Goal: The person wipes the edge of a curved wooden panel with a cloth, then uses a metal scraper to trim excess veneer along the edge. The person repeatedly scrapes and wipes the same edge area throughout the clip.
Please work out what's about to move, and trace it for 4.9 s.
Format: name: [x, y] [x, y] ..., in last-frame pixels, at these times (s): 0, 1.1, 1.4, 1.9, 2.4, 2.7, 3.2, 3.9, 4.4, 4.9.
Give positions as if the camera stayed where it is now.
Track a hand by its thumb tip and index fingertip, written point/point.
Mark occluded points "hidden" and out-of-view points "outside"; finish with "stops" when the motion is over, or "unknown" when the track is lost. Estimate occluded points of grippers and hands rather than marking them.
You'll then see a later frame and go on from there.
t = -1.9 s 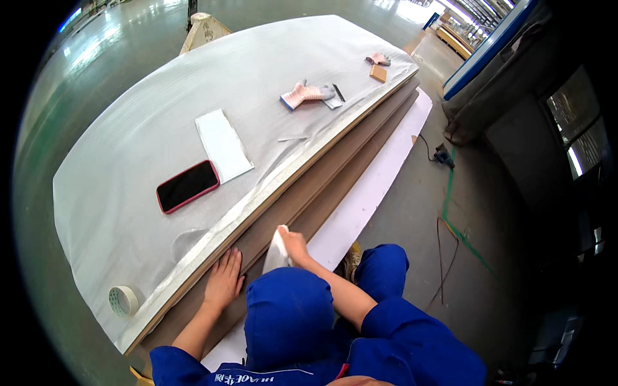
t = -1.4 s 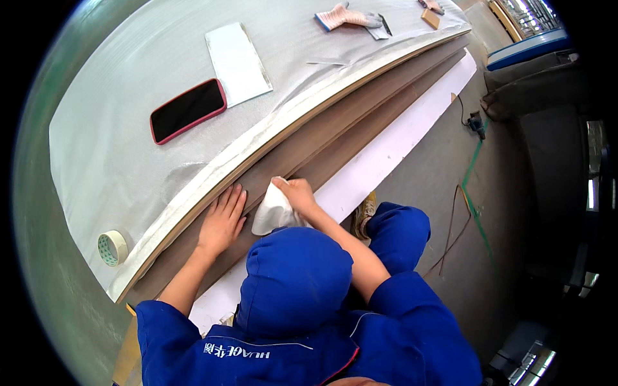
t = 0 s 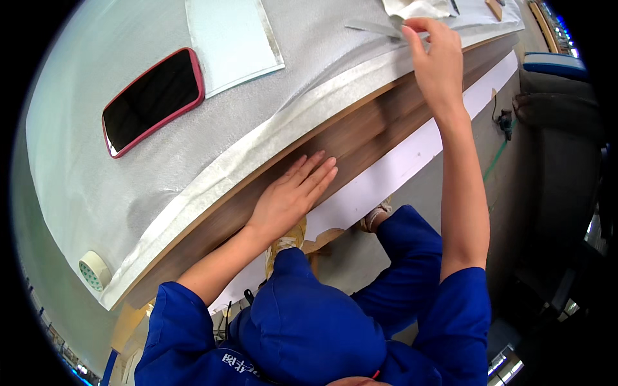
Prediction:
flat metal scraper blade: [375, 29] [458, 98] [411, 146] [389, 135] [393, 137] [382, 138] [366, 118] stops
left hand: [310, 193]/[336, 169] [320, 172]/[349, 147] [311, 180]/[339, 161] [325, 166]/[336, 135] [349, 147]/[350, 110] [309, 173]/[326, 153] [284, 183]/[296, 163] [280, 180]/[296, 163] unknown
right hand: [408, 29]/[415, 21] [455, 113]/[449, 109] [407, 160]/[402, 158] [390, 154]/[385, 153] [395, 155]/[390, 153] [378, 156]/[374, 151] [364, 143]/[371, 139] [346, 155]/[355, 153] stops

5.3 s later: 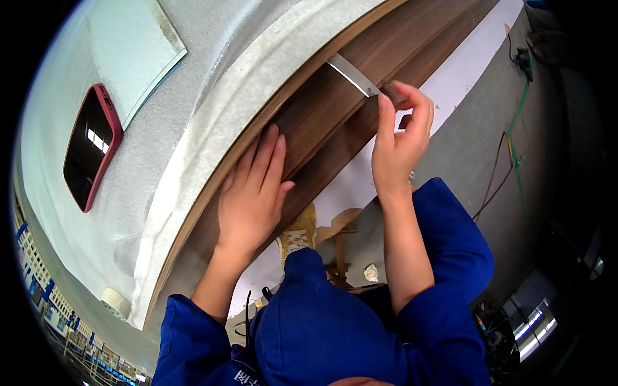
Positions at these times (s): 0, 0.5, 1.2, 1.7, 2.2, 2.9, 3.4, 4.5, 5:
flat metal scraper blade: [353, 75] [347, 79] [327, 106] [335, 111] [353, 117] [324, 119] [316, 126] [299, 147] [287, 158]
left hand: [281, 182]/[283, 140] [286, 185]/[320, 156] [281, 210]/[294, 172] [330, 167]/[318, 108] [345, 156]/[335, 104] [294, 153]/[308, 108] [288, 161]/[300, 116] [271, 182]/[282, 138] [263, 195]/[270, 150]
right hand: [377, 98]/[393, 90] [363, 94]/[371, 95] [346, 118]/[349, 128] [348, 117]/[345, 132] [363, 116]/[359, 136] [340, 123]/[337, 145] [331, 133]/[330, 150] [312, 154]/[315, 170] [300, 166]/[305, 180]

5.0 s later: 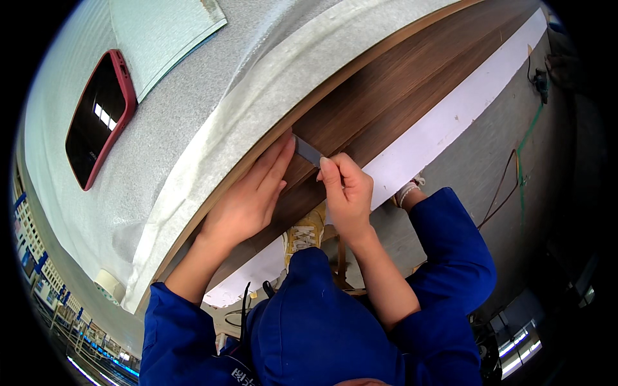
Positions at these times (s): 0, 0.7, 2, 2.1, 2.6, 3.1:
flat metal scraper blade: [309, 152] hidden [307, 161] [303, 164] [294, 173] [287, 180]
left hand: [278, 187]/[292, 142] [270, 196]/[279, 153] [273, 196]/[285, 153] [269, 198]/[281, 155] [266, 202]/[273, 162] [260, 209]/[270, 171]

